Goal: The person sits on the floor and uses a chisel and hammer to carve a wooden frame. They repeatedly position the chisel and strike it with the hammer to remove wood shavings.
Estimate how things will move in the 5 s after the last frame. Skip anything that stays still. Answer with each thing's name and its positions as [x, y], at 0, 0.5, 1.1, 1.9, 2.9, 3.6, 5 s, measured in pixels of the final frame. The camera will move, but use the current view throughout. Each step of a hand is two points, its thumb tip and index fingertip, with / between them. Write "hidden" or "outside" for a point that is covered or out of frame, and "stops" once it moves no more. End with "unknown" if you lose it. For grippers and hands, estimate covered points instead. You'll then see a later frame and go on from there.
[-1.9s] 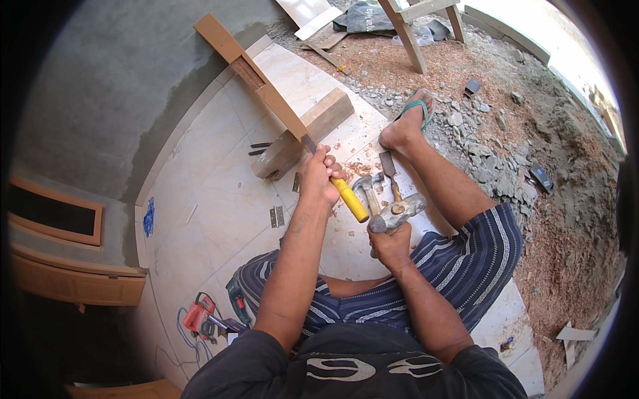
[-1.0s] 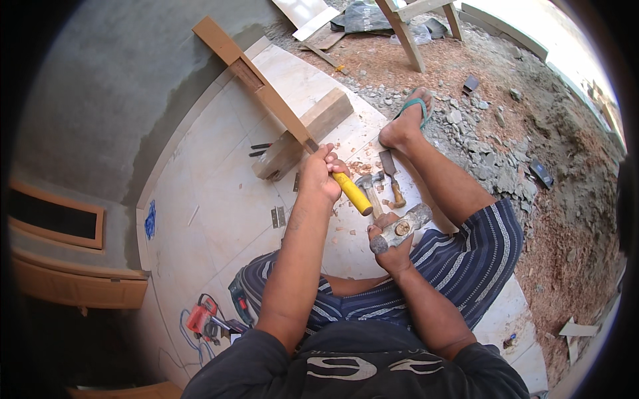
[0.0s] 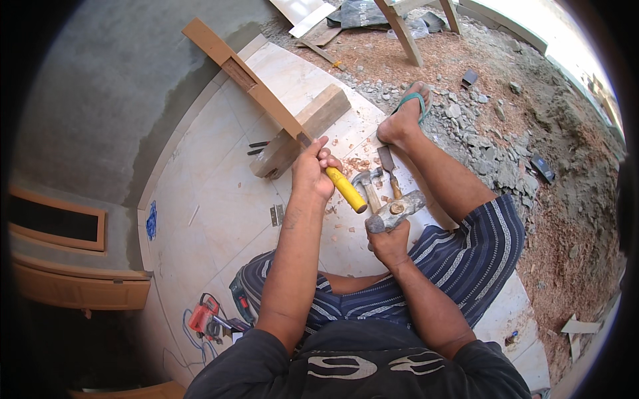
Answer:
yellow-handled chisel: [333, 174] [332, 171] [331, 166] [331, 162] [330, 172] [330, 171] [344, 200]
ball-peen hammer: [394, 215] [393, 211] [381, 236] [395, 248] [393, 204] [369, 217] [400, 204]
left hand: [316, 139]/[325, 140] [314, 136]/[323, 136] [318, 135]/[321, 135] [317, 131]/[320, 134] [313, 137]/[317, 140] [313, 137]/[318, 141] [324, 166]/[333, 166]
right hand: [367, 217]/[371, 224] [369, 213]/[370, 223] [356, 235]/[365, 234] [355, 238]/[361, 237] [366, 217]/[375, 212] [354, 231]/[354, 224] [383, 208]/[387, 208]

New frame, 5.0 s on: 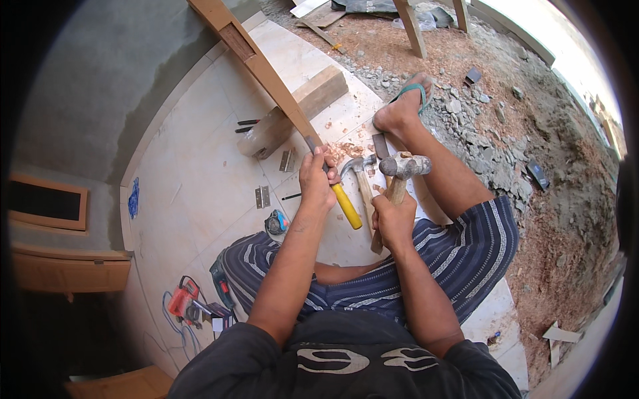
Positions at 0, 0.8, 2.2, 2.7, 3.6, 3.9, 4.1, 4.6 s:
yellow-handled chisel: [335, 186] [180, 189] [342, 182] [339, 178] [342, 177] [342, 176] [343, 176] [347, 172]
ball-peen hammer: [394, 195] [468, 215] [416, 196] [410, 198] [409, 197] [408, 196] [408, 196] [419, 170]
left hand: [317, 148]/[326, 149] [100, 175]/[110, 159] [325, 147]/[322, 137] [320, 142]/[316, 133] [321, 143]/[317, 132] [321, 143]/[317, 132] [321, 143]/[317, 132] [321, 137]/[319, 129]
right hand: [376, 196]/[380, 197] [456, 197]/[460, 201] [397, 192]/[404, 196] [391, 195]/[400, 197] [390, 195]/[394, 200] [389, 195]/[394, 199] [388, 196]/[394, 200] [415, 188]/[422, 174]

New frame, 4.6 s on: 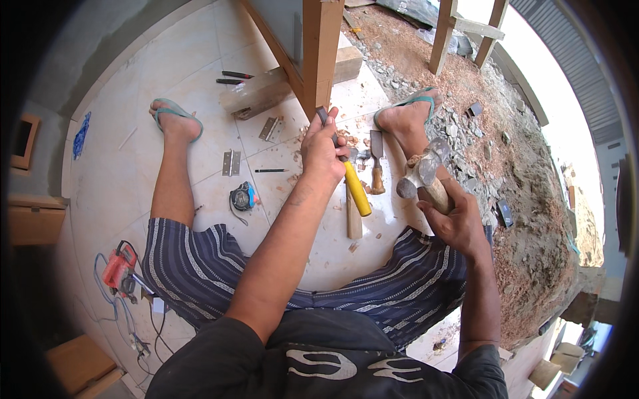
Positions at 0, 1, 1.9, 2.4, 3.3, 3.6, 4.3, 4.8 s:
ball-peen hammer: [433, 188] [425, 223] [335, 234] [325, 230] [317, 231] stops
right hand: [425, 203]/[434, 191] [438, 236]/[435, 229] [339, 244]/[345, 235] [321, 232]/[320, 224] [316, 234]/[316, 222] [312, 240]/[316, 221] [314, 236]/[316, 222] [314, 235]/[316, 221]

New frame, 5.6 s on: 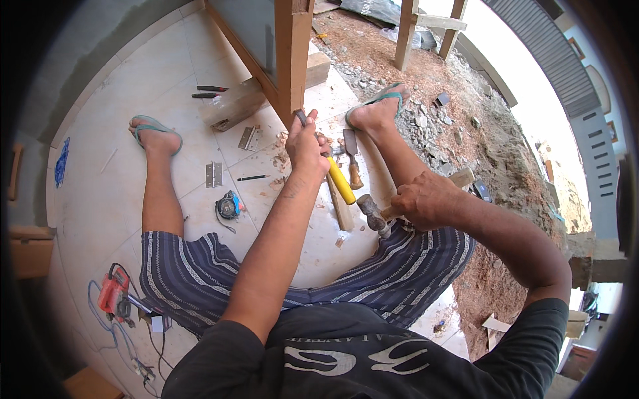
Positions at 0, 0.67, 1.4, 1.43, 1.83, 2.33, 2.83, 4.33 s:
ball-peen hammer: [403, 205] [409, 233] [411, 222] [407, 214] [409, 201] [399, 249] [389, 212] [401, 219]
right hand: [408, 218]/[403, 211] [416, 240]/[419, 238] [419, 222]/[417, 221] [417, 218]/[413, 216] [414, 211]/[410, 210] [408, 249]/[407, 248] [401, 224]/[397, 222] [405, 224]/[404, 223]

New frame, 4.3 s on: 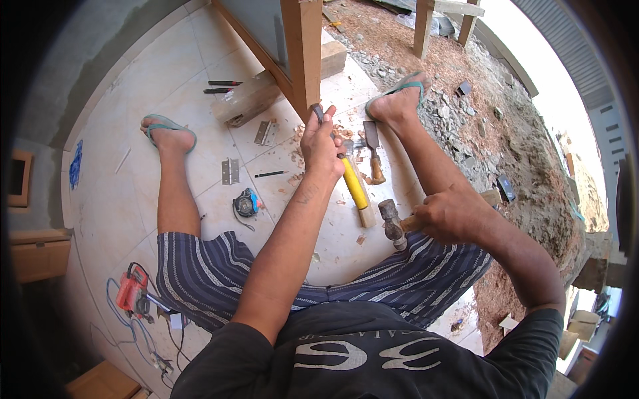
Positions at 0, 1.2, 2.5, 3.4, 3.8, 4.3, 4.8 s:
yellow-handled chisel: [344, 159] [348, 154] [321, 202] [301, 213] [301, 202] stops
ball-peen hammer: [424, 218] [421, 219] [434, 201] [386, 215] [399, 218] [402, 215] [412, 215]
wide wooden-handled chisel: [373, 152] [373, 152] [373, 152] [373, 152] [373, 152] [370, 157] [369, 175]
left hand: [330, 117]/[322, 105] [329, 113]/[322, 103] [309, 166]/[308, 158] [304, 185]/[296, 178] [354, 162]/[348, 150] [377, 165]/[362, 156] [380, 180]/[362, 165]
right hand: [428, 224]/[427, 223] [427, 221]/[427, 221] [437, 214]/[442, 205] [374, 208]/[375, 210] [390, 210]/[390, 214] [392, 208]/[394, 212] [400, 203]/[402, 203]

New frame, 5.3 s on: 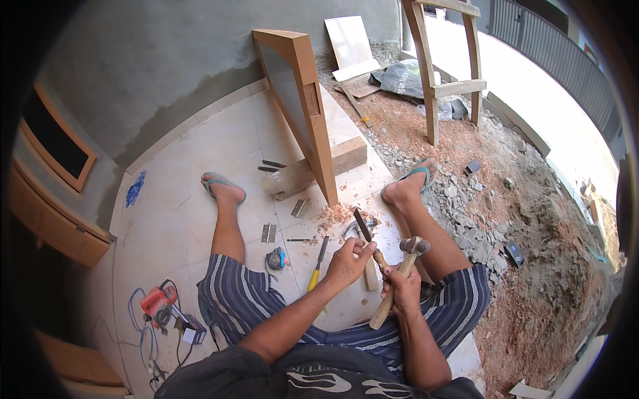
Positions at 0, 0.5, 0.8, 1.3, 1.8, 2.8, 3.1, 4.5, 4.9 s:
ball-peen hammer: [399, 276] [401, 277] [403, 276] [409, 278] [405, 278] [403, 278] [403, 279] [399, 250] [392, 249]
wide wooden-handled chisel: [372, 244] [378, 241] [373, 244] [362, 205] [362, 196] stops
left hand: [372, 250]/[361, 242] [384, 260]/[383, 260] [383, 264]/[383, 263] [376, 224]/[371, 222] [385, 212]/[374, 211] stops
right hand: [388, 269]/[394, 270] [389, 270]/[394, 272] [391, 270]/[396, 272] [407, 259]/[408, 265] [400, 260]/[401, 266] [397, 262]/[398, 265] [397, 261]/[398, 265] [381, 242]/[381, 245] [373, 245]/[380, 243]

